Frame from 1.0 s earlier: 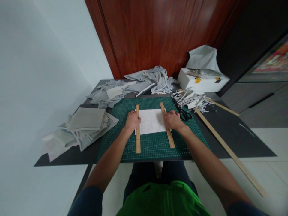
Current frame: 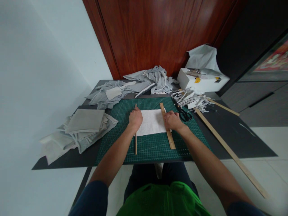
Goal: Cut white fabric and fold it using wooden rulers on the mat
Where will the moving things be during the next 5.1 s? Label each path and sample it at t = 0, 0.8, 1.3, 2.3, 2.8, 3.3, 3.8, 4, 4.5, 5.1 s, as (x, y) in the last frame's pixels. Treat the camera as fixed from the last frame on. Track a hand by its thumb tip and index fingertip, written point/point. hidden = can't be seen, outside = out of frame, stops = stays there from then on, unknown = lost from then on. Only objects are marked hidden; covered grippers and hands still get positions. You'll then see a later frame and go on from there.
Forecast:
short wooden ruler: (136, 128) (134, 130) (142, 127) (147, 128) (147, 119) (142, 110) (140, 108) stops
white fabric piece: (151, 122) (151, 122) (151, 122) (151, 122) (151, 122) (151, 122) (166, 121) (166, 120) (168, 119) (168, 118)
left hand: (137, 114)/(136, 111) (135, 114)/(136, 114) (136, 116)/(136, 117) (136, 116)/(138, 118) (132, 114)/(135, 114) (130, 112)/(132, 112) (163, 118)/(166, 116) (162, 122)/(165, 115) (166, 128)/(166, 114) (167, 128)/(166, 114)

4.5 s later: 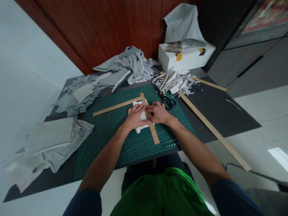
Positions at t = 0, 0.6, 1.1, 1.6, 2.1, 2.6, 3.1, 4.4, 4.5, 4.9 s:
white fabric piece: (142, 117) (142, 116) (143, 116) (140, 117) (135, 118) (131, 120) stops
left hand: (150, 122)/(147, 107) (150, 123)/(148, 107) (150, 123)/(147, 107) (140, 120)/(141, 112) (128, 115)/(126, 115) (121, 117)/(121, 119) (113, 117)/(117, 112) (110, 115)/(114, 113) stops
right hand: (148, 116)/(144, 113) (148, 116)/(144, 112) (147, 116)/(143, 112) (147, 114)/(146, 113) (147, 113)/(147, 114) (147, 114)/(147, 114) (147, 113)/(148, 113) (147, 112)/(149, 114) stops

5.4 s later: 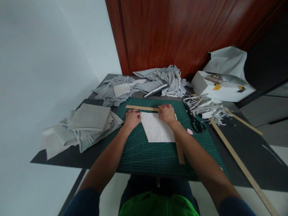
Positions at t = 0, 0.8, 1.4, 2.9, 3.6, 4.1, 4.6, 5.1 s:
short wooden ruler: (148, 109) (165, 109) (170, 116) (165, 117) stops
left hand: (139, 116)/(142, 115) (138, 116)/(141, 114) (138, 116)/(141, 114) (146, 116)/(150, 114) stops
right hand: (160, 111)/(158, 108) (171, 112)/(167, 109) (177, 117)/(173, 116) (168, 118)/(165, 118) (176, 120)/(173, 114) stops

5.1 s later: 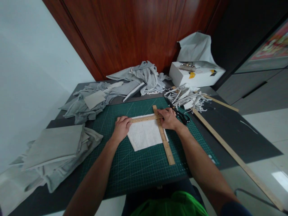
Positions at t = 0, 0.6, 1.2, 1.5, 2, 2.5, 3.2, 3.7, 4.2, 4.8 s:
left hand: (130, 122)/(132, 120) (130, 122)/(132, 121) (130, 122)/(132, 121) (130, 122)/(132, 121) (130, 122)/(132, 121) (130, 122)/(132, 120) (130, 123)/(131, 119) (126, 126)/(125, 122) (124, 124)/(125, 122) (124, 123)/(125, 122)
right hand: (162, 120)/(157, 112) (162, 120)/(158, 115) (162, 120)/(158, 115) (161, 120)/(158, 115) (162, 121)/(158, 115) (162, 121)/(159, 114) (161, 120)/(157, 118) (160, 120)/(157, 121) (161, 117)/(157, 119) (160, 117)/(158, 115)

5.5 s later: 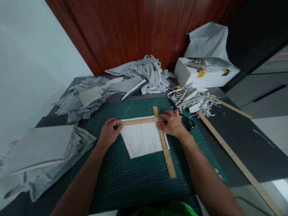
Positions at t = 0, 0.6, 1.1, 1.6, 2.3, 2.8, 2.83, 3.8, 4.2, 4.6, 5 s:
right hand: (162, 122)/(159, 117) (163, 121)/(160, 116) (163, 122)/(160, 116) (163, 122)/(160, 117) (162, 119)/(159, 120) (161, 120)/(159, 119) (162, 120)/(159, 119) (163, 120)/(159, 117) (165, 118)/(160, 117) (169, 120)/(163, 117) (163, 120)/(159, 115)

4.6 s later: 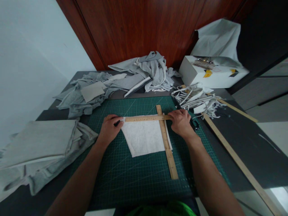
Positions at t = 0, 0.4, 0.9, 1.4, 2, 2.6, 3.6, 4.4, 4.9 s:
left hand: (122, 121)/(123, 119) (121, 121)/(124, 118) (127, 121)/(132, 120) (129, 120)/(132, 120) stops
right hand: (172, 119)/(166, 116) (166, 119)/(162, 114) (175, 115)/(171, 111) (182, 117)/(176, 114) (185, 123)/(179, 113) (187, 122)/(182, 112) (167, 121)/(161, 111) (165, 120)/(162, 116) (166, 120)/(162, 115)

